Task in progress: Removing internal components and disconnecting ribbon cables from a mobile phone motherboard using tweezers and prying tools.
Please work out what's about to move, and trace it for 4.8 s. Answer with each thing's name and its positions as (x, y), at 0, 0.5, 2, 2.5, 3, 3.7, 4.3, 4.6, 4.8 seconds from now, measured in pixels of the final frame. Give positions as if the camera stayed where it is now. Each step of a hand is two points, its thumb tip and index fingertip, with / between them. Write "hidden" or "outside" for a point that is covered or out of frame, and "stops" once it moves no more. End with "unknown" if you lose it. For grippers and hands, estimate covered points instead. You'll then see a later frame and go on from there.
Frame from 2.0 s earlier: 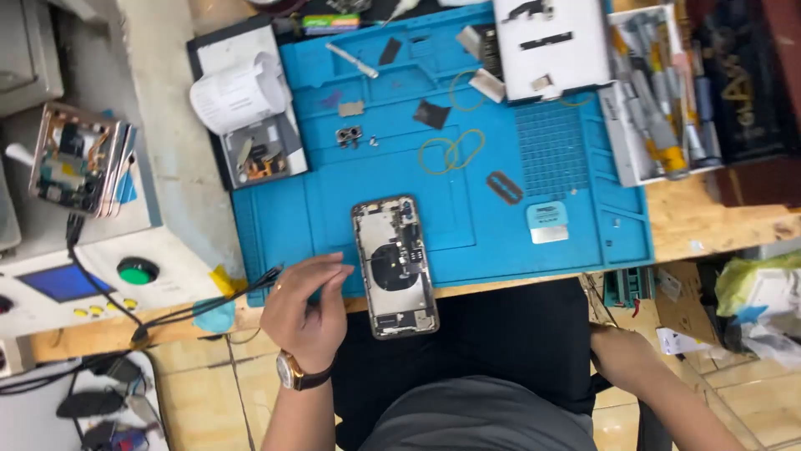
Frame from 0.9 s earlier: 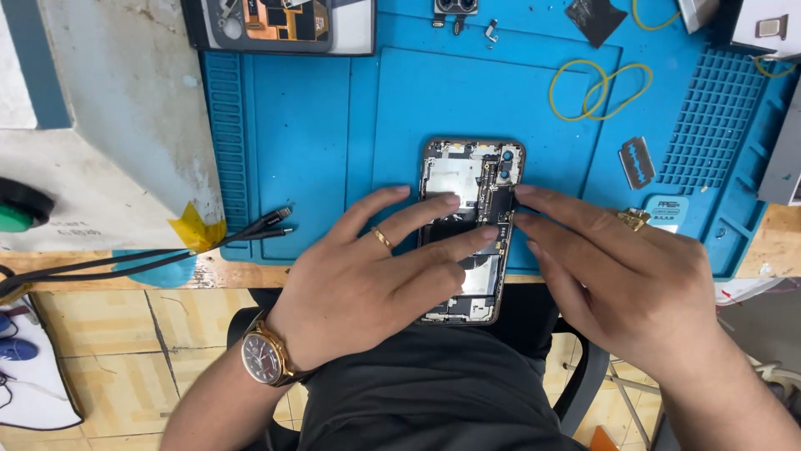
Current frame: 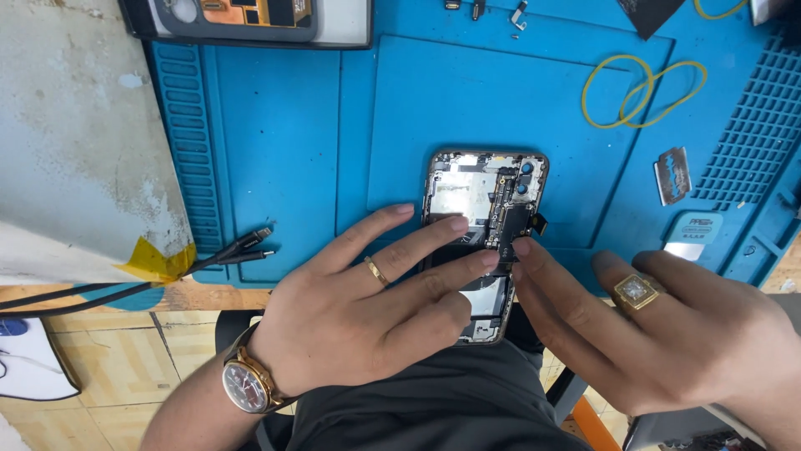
metal tweezers: hidden hidden (765, 370) (732, 354) (600, 381) (590, 382) (609, 389) (597, 384) (588, 382)
left hand: (470, 323)/(461, 303) (473, 320)/(449, 307) (476, 315)/(482, 305) (475, 304)/(468, 301) (473, 297)/(457, 306) (467, 300)/(463, 300) (466, 312)/(476, 299) (470, 330)/(467, 317) (478, 345)/(474, 326)
right hand: (545, 320)/(521, 286) (538, 318)/(511, 295) (795, 404)/(766, 402) (719, 363)/(652, 307) (528, 320)/(547, 314) (521, 323)/(541, 314) (530, 340)/(548, 322) (526, 334)/(548, 322) (526, 336)/(546, 325)

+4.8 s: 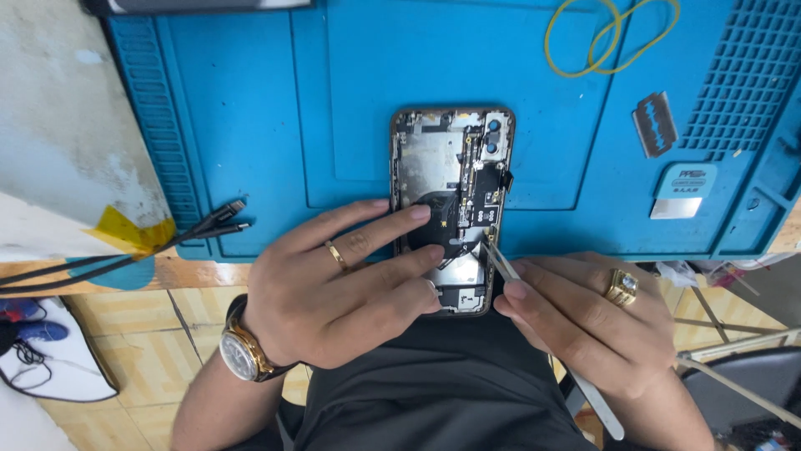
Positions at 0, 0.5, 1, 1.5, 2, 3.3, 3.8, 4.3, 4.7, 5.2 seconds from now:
metal tweezers: (556, 343) (540, 330) (543, 330) (480, 417) hidden (686, 450) (559, 326) (526, 309) (532, 310) (537, 322)
left hand: (433, 305)/(429, 288) (419, 357)/(398, 357) (389, 389)/(385, 377) (380, 389)/(376, 377) (412, 379)/(386, 380) (451, 345)/(440, 336) (457, 316)/(455, 310) (450, 299)/(448, 294) (454, 298)/(448, 293) (447, 304)/(437, 301)
right hand: (496, 303)/(511, 289) (505, 303)/(504, 287) (509, 295)/(515, 282) (476, 418)/(451, 405) (575, 353)/(578, 313) outside/(608, 386) (520, 325)/(527, 302) (500, 305)/(511, 293) (503, 313)/(517, 296) (501, 321)/(512, 304)

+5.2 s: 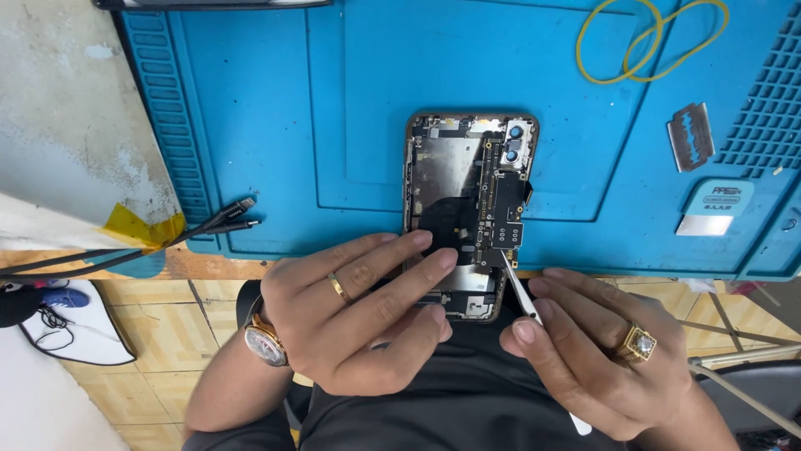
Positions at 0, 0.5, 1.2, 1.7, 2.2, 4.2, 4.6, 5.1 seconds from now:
opened phone chassis: (464, 215) (464, 215) (464, 215) (464, 215) (464, 215) (421, 259) (435, 238) (441, 250)
phone motherboard: (503, 205) (503, 205) (503, 205) (503, 205) (503, 205) (385, 295) (400, 273) (407, 286)
metal tweezers: (544, 341) (553, 359) outside (661, 448) (653, 431) (641, 295) (595, 370) (550, 425)
left hand: (450, 322)/(440, 317) (461, 318)/(442, 315) (561, 10)/(565, 64) unknown
right hand: (507, 335)/(519, 321) (514, 353)/(529, 338) outside (625, 450)/(635, 437) outside/(623, 410) (676, 337)/(654, 283) (637, 410)/(597, 354) (523, 413)/(512, 399)

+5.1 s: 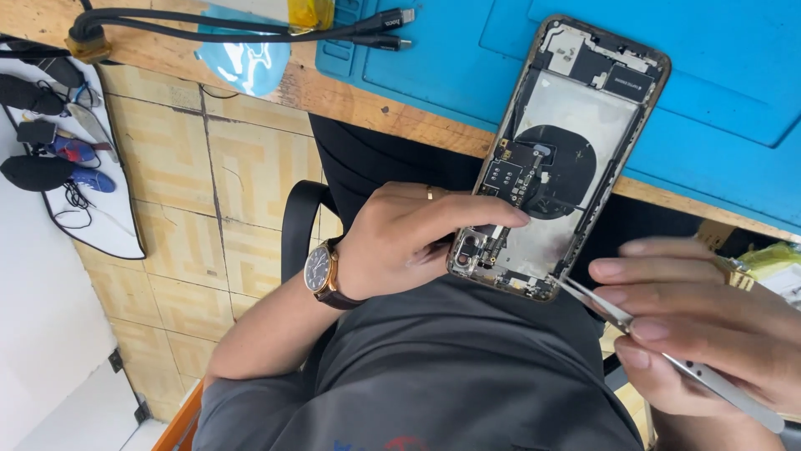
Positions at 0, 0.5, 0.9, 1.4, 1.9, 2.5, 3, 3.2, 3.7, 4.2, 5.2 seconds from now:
opened phone chassis: (559, 160) (562, 176) (564, 179) (560, 180) (556, 182) (560, 183) (559, 183) (558, 183) (557, 187) stops
phone motherboard: (503, 195) (509, 210) (515, 210) (510, 210) (507, 208) (511, 209) (510, 208) (509, 209) (509, 210) (511, 208) (513, 218)
metal tweezers: (670, 353) (614, 357) (616, 362) (620, 363) (596, 356) (607, 363) (607, 363) (604, 361) (603, 359) (608, 359) (615, 360)
left hand: (437, 226)/(513, 220) (469, 219)/(517, 226) (490, 228)/(521, 229) (504, 248)/(521, 228) (508, 257)/(521, 229) (511, 262)/(526, 229) (512, 261)/(526, 229) (513, 255)/(525, 229) (513, 264)/(525, 232) (511, 249)/(527, 231) (508, 281)/(526, 237)
right hand: (627, 341)/(629, 317) (582, 353)/(558, 308) (596, 401)/(575, 340) (620, 410)/(584, 330) (582, 409)/(571, 368) (616, 440)/(578, 353) (607, 427)/(582, 352) (589, 403)/(577, 357) (581, 392)/(581, 367) (603, 420)/(586, 358) (597, 403)/(577, 351)

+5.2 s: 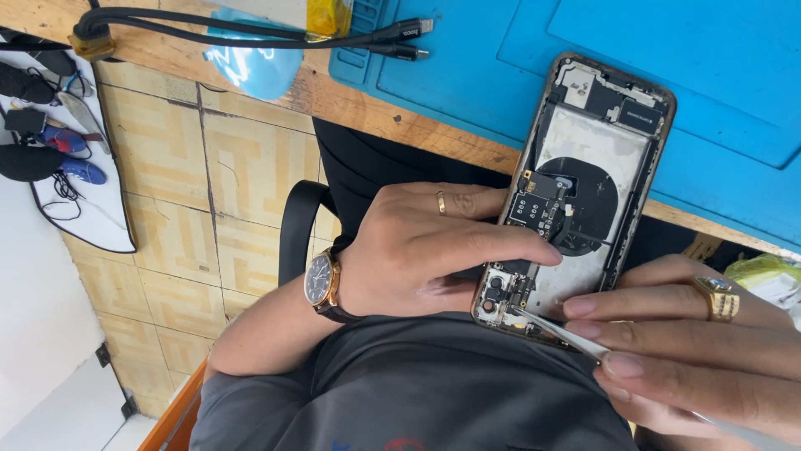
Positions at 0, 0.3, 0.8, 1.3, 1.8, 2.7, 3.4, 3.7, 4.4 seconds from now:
opened phone chassis: (576, 200) (577, 203) (576, 204) (577, 206) (565, 201) (747, 147) (696, 106) stops
phone motherboard: (526, 225) (527, 229) (530, 230) (529, 226) (515, 226) (713, 112) (689, 60) (686, 62) (676, 59)
metal tweezers: (632, 375) (630, 373) (621, 372) (629, 364) (714, 377) hidden outside outside (696, 216)
left hand: (530, 295)/(551, 250) (528, 296)/(544, 261) (525, 300)/(548, 262) (528, 291)/(552, 257) (469, 270)/(526, 251) (711, 156)/outside (701, 224)/(741, 102) (695, 226)/(754, 122) (654, 205)/(685, 120)
right hand: (611, 417)/(595, 365) (608, 395)/(597, 362) (629, 437)/(589, 379) (641, 415)/(616, 367) (776, 401)/(759, 385) unknown

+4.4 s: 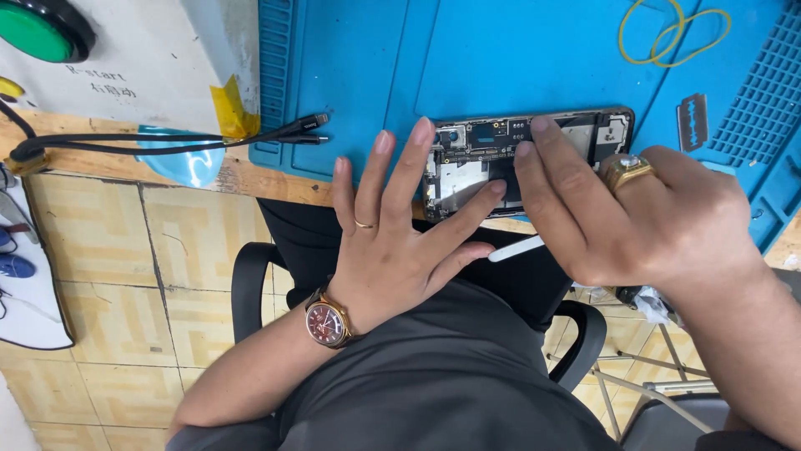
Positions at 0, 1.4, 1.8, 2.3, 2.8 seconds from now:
phone motherboard: (492, 137) (499, 155) (501, 151) (578, 158) hidden
metal tweezers: (532, 244) (619, 161) (613, 160) (735, 166) hidden
left hand: (500, 241)/(500, 181) (484, 232)/(467, 177) (482, 225)/(470, 177) (486, 235)/(482, 176) (489, 245)/(487, 183)
right hand: (544, 186)/(517, 165) (528, 191)/(537, 129) (530, 180)/(537, 130) (617, 185)/(640, 125) outside

